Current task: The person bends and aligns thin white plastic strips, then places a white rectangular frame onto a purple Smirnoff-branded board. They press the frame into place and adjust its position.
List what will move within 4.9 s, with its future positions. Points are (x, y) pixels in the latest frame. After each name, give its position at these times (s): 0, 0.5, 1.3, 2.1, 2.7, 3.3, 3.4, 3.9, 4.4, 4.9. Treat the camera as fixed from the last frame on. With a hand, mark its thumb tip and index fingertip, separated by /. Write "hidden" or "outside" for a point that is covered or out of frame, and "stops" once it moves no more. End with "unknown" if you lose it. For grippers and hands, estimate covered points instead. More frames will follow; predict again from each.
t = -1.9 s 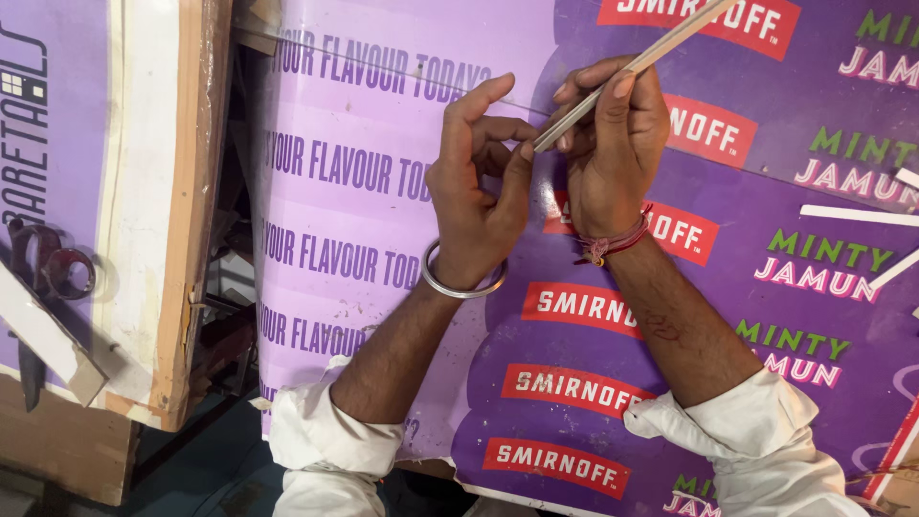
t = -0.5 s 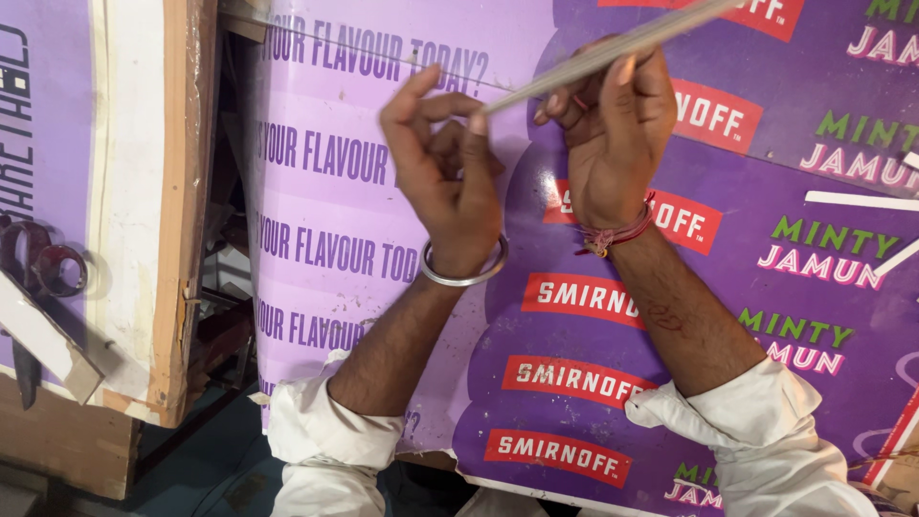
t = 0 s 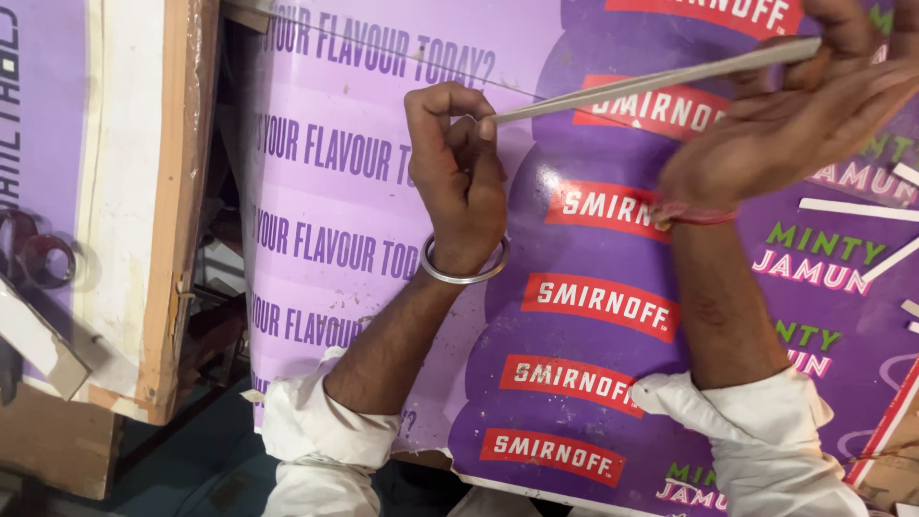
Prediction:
bunch of thin white plastic strips: (655, 80) (646, 68) (615, 47) (601, 131) (599, 130) (594, 128) (594, 128) (595, 68) (600, 89) (594, 44)
left hand: (484, 120)/(472, 106) (480, 114)/(455, 103) (456, 106)/(425, 88) (471, 111)/(435, 90) (470, 109)/(431, 94) (463, 108)/(426, 95) (461, 109)/(426, 100) (454, 117)/(434, 123) (463, 120)/(460, 129) (445, 103)/(420, 125)
right hand: (882, 68)/outside (812, 26)/(780, 30) (775, 14)/(754, 24) (744, 20)/(726, 29) (735, 20)/(722, 26) (734, 21)/(722, 37) (736, 16)/(721, 42) (744, 13)/(730, 39) (737, 11)/(727, 32) (736, 9)/(718, 29)

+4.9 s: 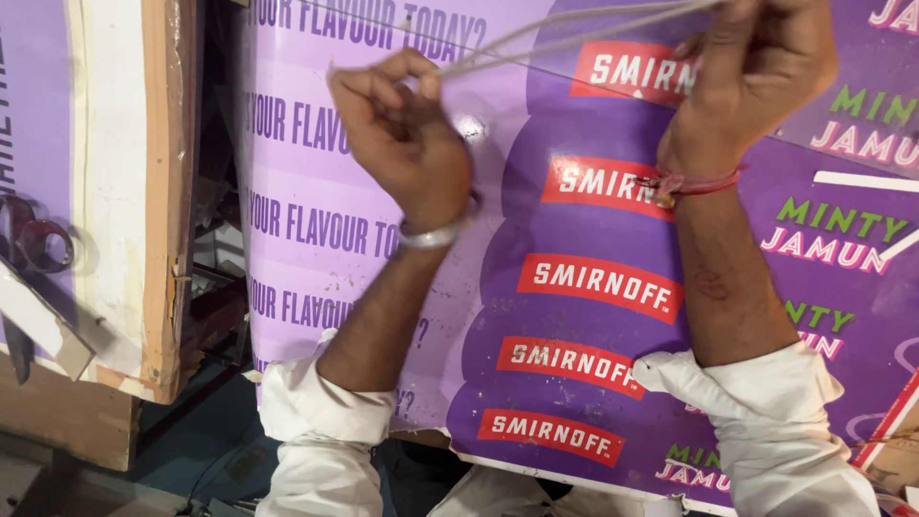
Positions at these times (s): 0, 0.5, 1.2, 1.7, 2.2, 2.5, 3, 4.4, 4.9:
bunch of thin white plastic strips: (582, 29) (587, 120) (572, 125) (559, 102) (550, 51) (560, 52) (557, 84) stops
left hand: (432, 92)/(405, 115) (447, 129)/(458, 116) (452, 100)/(454, 95) (434, 81)/(425, 77) (415, 90)/(409, 74) (481, 88)/(460, 58) (530, 102)/(535, 71) (542, 99)/(532, 75) (543, 101)/(528, 78)
right hand: outside/(710, 11) outside/(693, 22) (686, 2)/(678, 15) outside/(684, 33) (677, 3)/(689, 27) outside/(684, 27) (661, 9)/(664, 38) (680, 2)/(698, 26) (637, 25)/(646, 48)

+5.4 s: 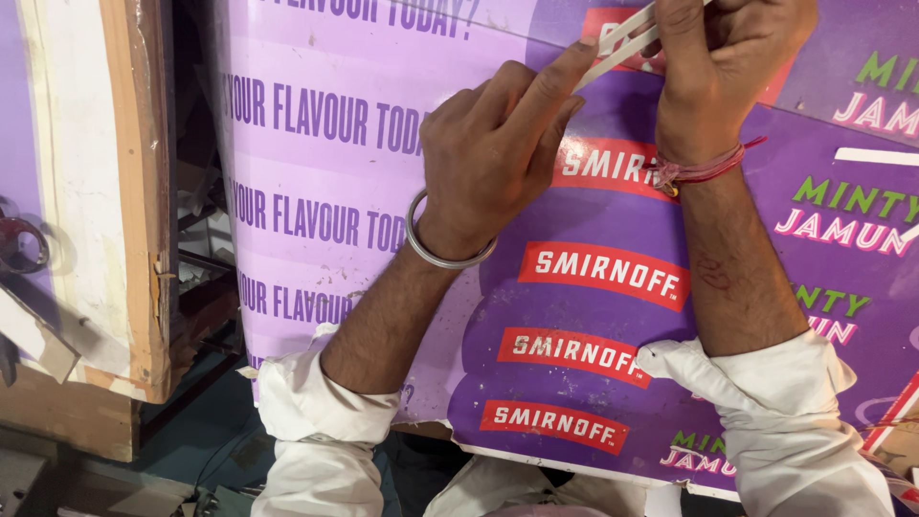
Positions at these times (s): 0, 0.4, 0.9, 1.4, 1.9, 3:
bunch of thin white plastic strips: (592, 72) (588, 62) (607, 60) (619, 49) (631, 49) (599, 65)
left hand: (580, 98)/(586, 41) (565, 90)/(572, 39) (592, 95)/(587, 41) (604, 90)/(599, 36) (607, 99)/(598, 42) (576, 73)/(563, 70)
right hand: outside/(674, 22) outside/(666, 25) outside outside outside outside

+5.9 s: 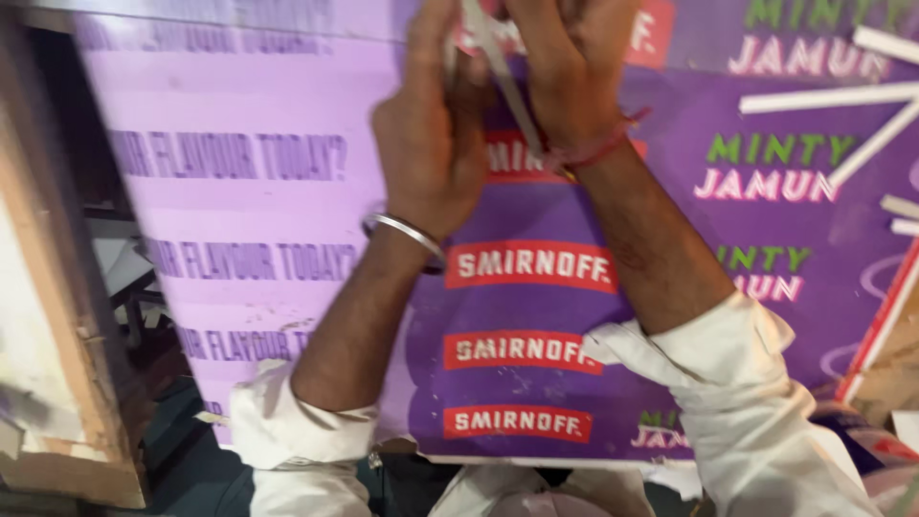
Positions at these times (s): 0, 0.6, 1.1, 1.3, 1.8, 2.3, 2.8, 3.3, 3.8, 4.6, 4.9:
bunch of thin white plastic strips: (495, 60) (465, 40) (499, 30) (501, 37) (514, 26) (522, 55) (505, 39) (518, 21) (522, 11) (528, 17) (528, 20)
left hand: (476, 51)/outside (504, 87)/outside (462, 56)/outside (468, 62)/outside (475, 53)/(461, 6) (519, 72)/(503, 63) (521, 94)/(502, 91) (526, 79)/(511, 87) (515, 71)/(506, 64) (521, 72)/(508, 79) (523, 73)/(510, 86)
right hand: outside/(511, 4) (472, 16)/(487, 23) outside outside outside/(562, 2) outside (494, 10)/outside outside outside outside outside/(508, 4)

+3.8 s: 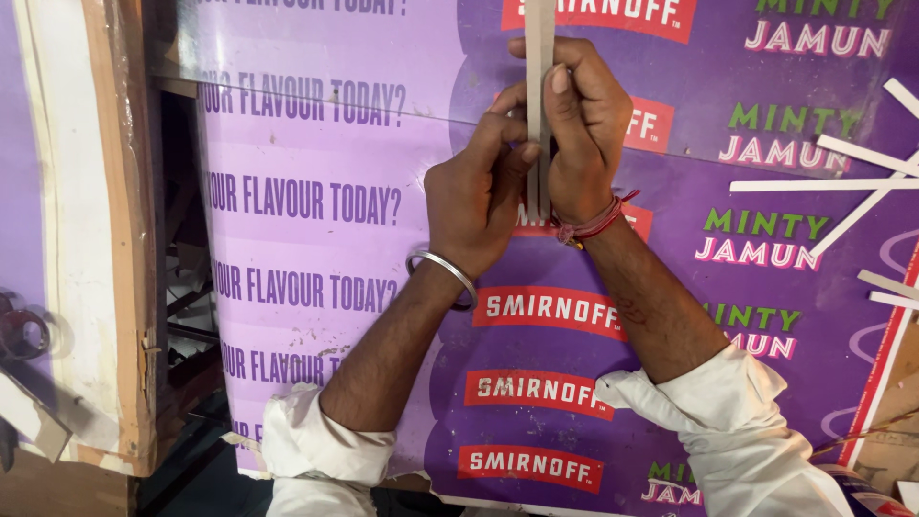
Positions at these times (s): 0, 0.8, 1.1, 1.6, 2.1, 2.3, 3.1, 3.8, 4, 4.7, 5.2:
bunch of thin white plastic strips: (538, 98) (544, 102) (544, 105) (547, 106) (537, 100) (533, 99) (522, 104) (520, 103) (527, 112) (548, 111) (563, 125)
left hand: (531, 142)/(524, 136) (536, 143)/(524, 149) (538, 144)/(526, 154) (546, 156)/(530, 168) (533, 139)/(522, 152) (530, 140)/(523, 148) (522, 135)/(522, 141) (518, 134)/(522, 142) (516, 139)/(520, 151) (531, 151)/(516, 162) (542, 163)/(519, 171)
right hand: (560, 67)/(522, 62) (534, 82)/(525, 66) (537, 81)/(527, 91) (558, 75)/(525, 82) (563, 78)/(534, 91) (552, 83)/(534, 87) (540, 91)/(508, 109) (548, 87)/(506, 104) (553, 78)/(511, 104) (620, 48)/(584, 40) (632, 49)/(631, 31)

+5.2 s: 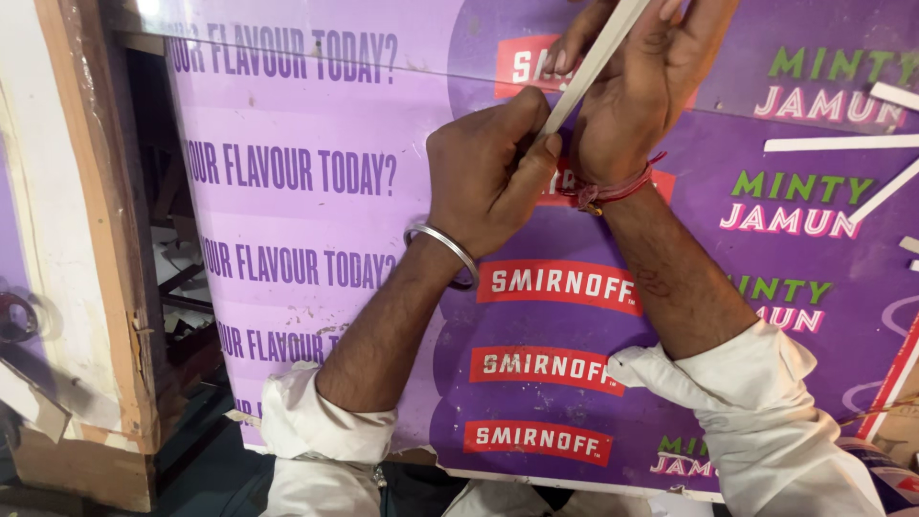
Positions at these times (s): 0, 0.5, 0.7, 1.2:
right hand: outside outside outside/(636, 8) (618, 3)/(631, 10)

